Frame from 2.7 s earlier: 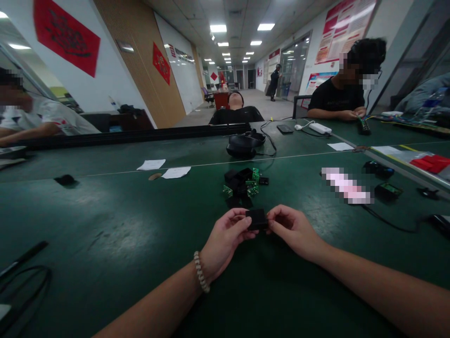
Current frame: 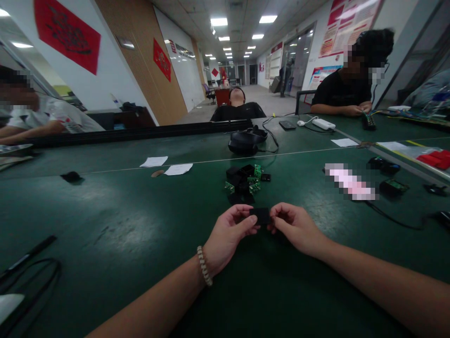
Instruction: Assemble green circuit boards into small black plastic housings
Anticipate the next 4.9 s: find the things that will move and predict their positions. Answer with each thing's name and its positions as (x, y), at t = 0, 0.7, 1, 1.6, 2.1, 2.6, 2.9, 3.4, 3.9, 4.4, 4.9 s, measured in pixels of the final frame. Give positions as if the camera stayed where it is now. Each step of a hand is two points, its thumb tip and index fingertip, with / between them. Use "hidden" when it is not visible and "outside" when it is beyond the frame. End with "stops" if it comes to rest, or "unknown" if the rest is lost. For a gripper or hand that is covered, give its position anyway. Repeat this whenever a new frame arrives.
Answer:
right hand: (269, 221)/(270, 220) (267, 219)/(270, 218) (269, 221)/(270, 220) (268, 220)/(270, 218) (269, 216)/(270, 218) (272, 216)/(272, 213) (273, 207)/(270, 207) (267, 220)/(264, 207) (269, 224)/(266, 202) (267, 224)/(266, 208) (267, 224)/(270, 209)

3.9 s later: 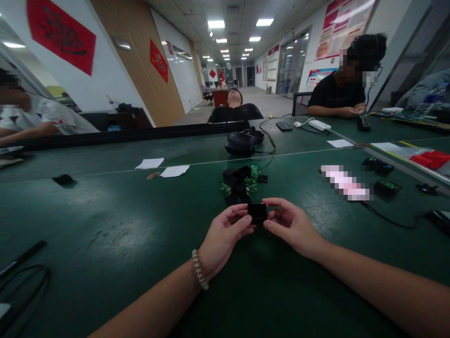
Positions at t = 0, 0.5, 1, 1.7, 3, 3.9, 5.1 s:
right hand: (265, 226)/(262, 204) (263, 225)/(263, 209) (263, 226)/(266, 211) (265, 222)/(265, 211) (264, 222)/(262, 203) (264, 218)/(266, 209) (266, 214)/(263, 207)

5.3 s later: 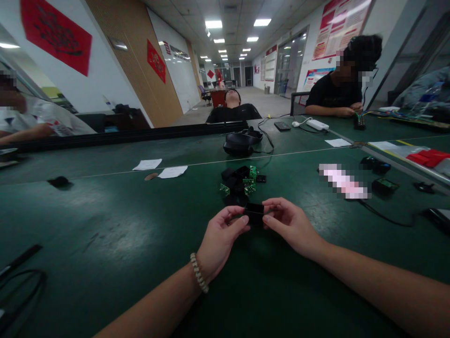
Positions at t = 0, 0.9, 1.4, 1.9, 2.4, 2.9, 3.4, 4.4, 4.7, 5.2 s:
left hand: (249, 217)/(246, 211) (249, 219)/(243, 210) (250, 221)/(243, 211) (250, 218)/(244, 211) (249, 218)/(245, 212) (250, 219)/(246, 210) (250, 217)/(247, 208) (246, 210)/(250, 214) (247, 211)/(251, 216) (247, 213)/(257, 220)
right hand: (264, 220)/(262, 205) (265, 218)/(263, 203) (265, 217)/(260, 205) (266, 217)/(259, 204) (263, 218)/(257, 207) (264, 211)/(260, 209) (261, 217)/(263, 218) (265, 219)/(261, 213) (265, 222)/(258, 207) (264, 231)/(257, 201)

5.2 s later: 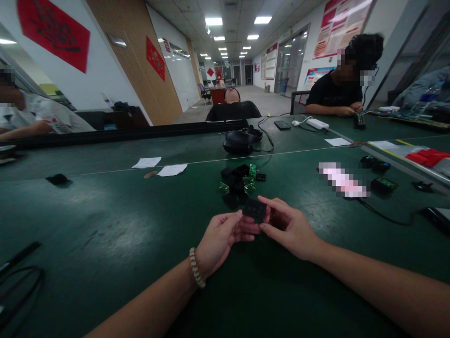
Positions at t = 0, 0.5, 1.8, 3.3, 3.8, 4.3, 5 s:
left hand: (246, 211)/(256, 218) (249, 214)/(257, 219) (254, 226)/(250, 207) (251, 220)/(243, 209) (249, 220)/(248, 206) (250, 225)/(250, 208) (252, 225)/(248, 206)
right hand: (263, 228)/(256, 199) (264, 228)/(257, 201) (264, 225)/(261, 200) (264, 226)/(259, 210) (263, 224)/(263, 215) (265, 226)/(259, 196) (263, 225)/(259, 196)

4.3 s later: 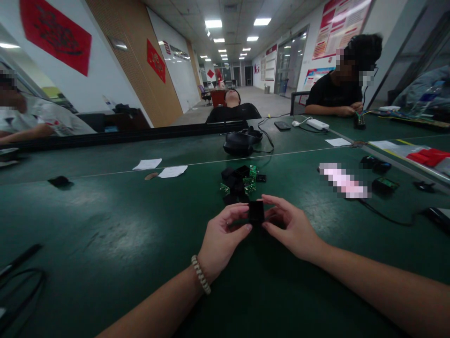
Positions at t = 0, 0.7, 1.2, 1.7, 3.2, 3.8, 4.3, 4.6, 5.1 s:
left hand: (251, 226)/(251, 209) (253, 226)/(249, 207) (253, 223)/(247, 206) (247, 219)/(243, 209) (248, 219)/(244, 207) (247, 217)/(245, 207) (254, 228)/(249, 205) stops
right hand: (266, 227)/(260, 197) (264, 226)/(260, 197) (262, 226)/(260, 199) (264, 223)/(260, 206) (265, 222)/(258, 203) (262, 227)/(266, 219) (261, 229)/(260, 209) stops

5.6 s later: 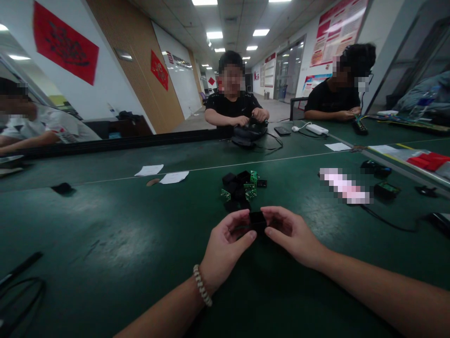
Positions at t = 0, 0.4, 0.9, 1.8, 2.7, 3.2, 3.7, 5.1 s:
left hand: (256, 233)/(251, 212) (256, 233)/(250, 213) (258, 235)/(250, 212) (260, 240)/(252, 216) stops
right hand: (265, 232)/(259, 212) (264, 234)/(258, 215) (264, 237)/(259, 211) (264, 241)/(259, 214) (264, 245)/(258, 216) (264, 244)/(258, 217) (263, 241)/(259, 218) (264, 240)/(258, 217)

